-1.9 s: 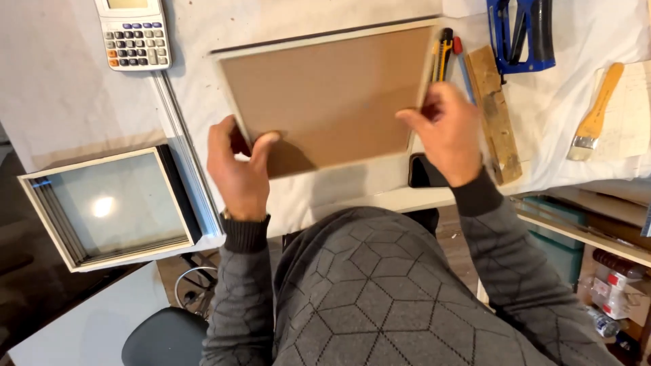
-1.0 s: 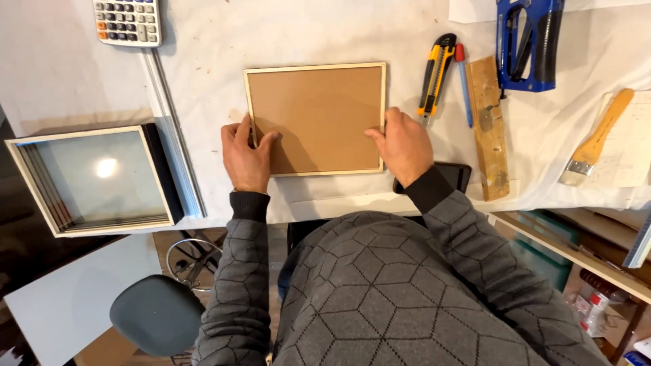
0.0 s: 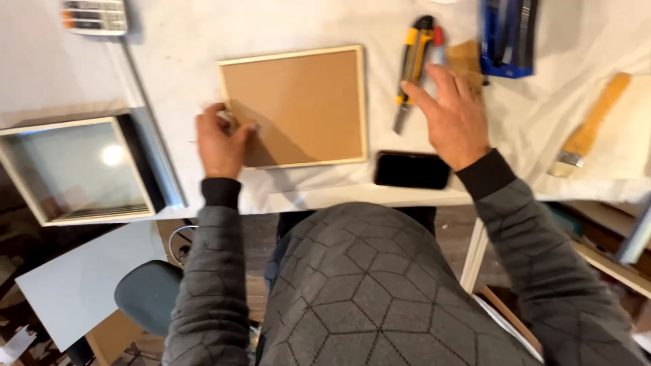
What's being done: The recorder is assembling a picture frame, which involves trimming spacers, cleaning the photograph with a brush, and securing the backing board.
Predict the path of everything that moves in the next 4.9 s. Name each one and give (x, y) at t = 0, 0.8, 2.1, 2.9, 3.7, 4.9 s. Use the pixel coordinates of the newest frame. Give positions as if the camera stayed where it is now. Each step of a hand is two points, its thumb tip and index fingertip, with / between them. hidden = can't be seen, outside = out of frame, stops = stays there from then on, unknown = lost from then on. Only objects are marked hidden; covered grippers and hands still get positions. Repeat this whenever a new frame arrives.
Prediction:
wooden picture frame with brown backing board: (297, 108) (276, 106) (280, 107) (279, 108) (283, 108) (296, 112)
yellow and black utility knife: (413, 69) (259, 79) (226, 69) (229, 76) (223, 105) (304, 152)
left hand: (252, 127)/(225, 107) (276, 168)/(265, 141) (273, 162)/(272, 140) (273, 163)/(272, 141) (277, 162)/(274, 143) (247, 121)/(226, 102)
right hand: (428, 108)/(412, 87) (258, 80)/(272, 79) (223, 69)/(242, 63) (225, 81)/(245, 81) (220, 101)/(244, 108) (239, 150)/(257, 146)

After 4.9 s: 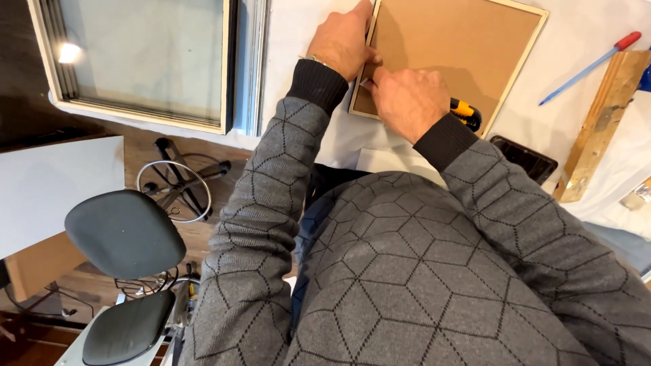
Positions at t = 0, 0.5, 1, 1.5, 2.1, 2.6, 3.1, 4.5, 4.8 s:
wooden picture frame with brown backing board: (448, 63) (447, 61) (448, 61) (449, 59) (457, 49) (471, 3) (469, 12) (471, 26) (470, 25)
yellow and black utility knife: (458, 110) (447, 122) (367, 94) (409, 126) (463, 169) (559, 59) hidden outside outside
left hand: (376, 56)/(364, 24) (375, 54)/(364, 24) (375, 54)/(365, 23) (378, 53)/(366, 24) (489, 13)/outside (424, 22)/(410, 3) (459, 112)/(450, 98) (398, 28)/(378, 2) (399, 25)/(378, 0)
right hand: (370, 86)/(387, 89) (368, 89)/(383, 96) (364, 94)/(380, 104) (366, 116)/(379, 125) (466, 116)/(451, 138) outside outside outside outside

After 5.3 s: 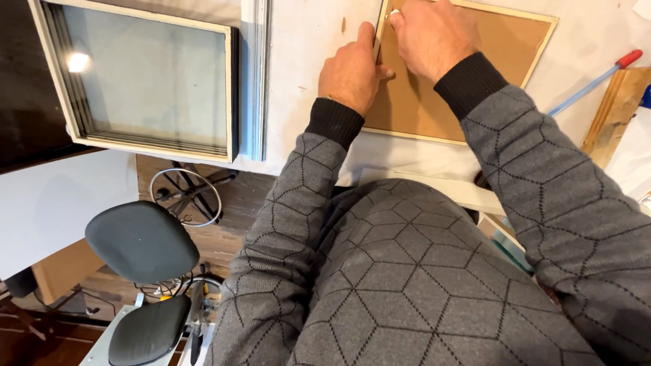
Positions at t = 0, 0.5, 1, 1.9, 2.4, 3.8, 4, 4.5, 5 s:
wooden picture frame with brown backing board: (456, 71) (458, 74) (458, 85) (455, 77) (453, 78) (464, 72) stops
yellow and black utility knife: (397, 14) (392, 30) (467, 116) (464, 129) (461, 142) (434, 158) (435, 152) (564, 177) (572, 136)
left hand: (388, 69)/(368, 47) (391, 73)/(367, 48) (364, 68)/(364, 73) (380, 75)/(369, 37) (381, 70)/(369, 46) (367, 130)/(367, 116) (333, 97)/(334, 86) (335, 74)/(334, 59) (355, 66)/(360, 39)
right hand: (391, 15)/(411, 26) (394, 31)/(409, 47) (367, 86)/(385, 84) (379, 108)/(393, 107) (376, 110)/(394, 115) (428, 166)/(440, 163) (437, 157)/(443, 142) (590, 128)/(569, 144) unknown

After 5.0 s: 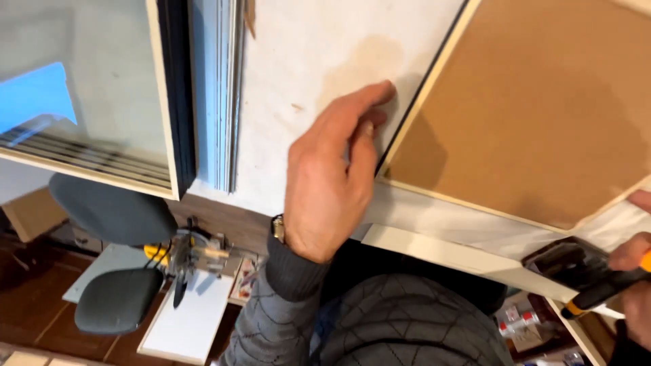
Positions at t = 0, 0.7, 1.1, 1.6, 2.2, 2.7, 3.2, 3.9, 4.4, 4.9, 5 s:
wooden picture frame with brown backing board: (544, 107) (546, 72) (548, 80) (526, 108) (532, 114) (546, 114) (546, 114) (546, 114) (546, 114) (538, 101) (537, 102)
yellow and black utility knife: outside outside outside (580, 285) (602, 305) (601, 288) (608, 284) (629, 185) outside outside outside
left hand: (362, 127)/(378, 86) (413, 237)/(417, 206) (399, 120)/(409, 75) (410, 133)/(413, 89) outside outside outside outside (403, 79)/(381, 63) (434, 98)/(402, 72) (433, 96)/(402, 72)

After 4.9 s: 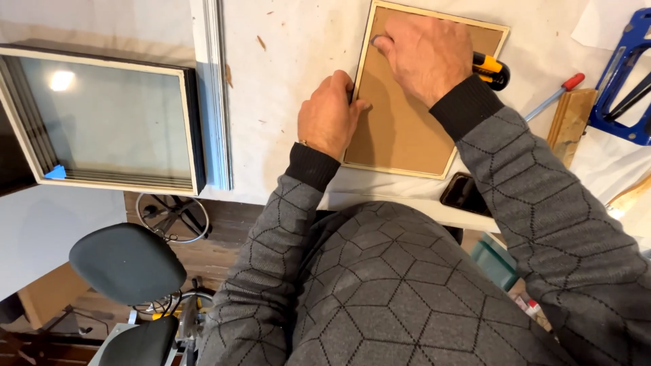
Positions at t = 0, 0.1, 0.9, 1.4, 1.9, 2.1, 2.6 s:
yellow and black utility knife: (480, 65) (481, 66) (469, 90) (451, 123) (367, 75) (370, 91) (451, 186)
left hand: (367, 103)/(345, 92) (366, 102)/(345, 92) (363, 100)/(343, 91) (362, 101)/(343, 90) (357, 98)/(337, 77) (345, 82)/(336, 53) (323, 59)/(321, 48)
right hand: (375, 41)/(395, 43) (375, 41)/(394, 42) (373, 48)/(392, 54) (370, 58)/(385, 67) (366, 76)/(377, 84) (370, 90)/(381, 98) (372, 142)/(384, 144)

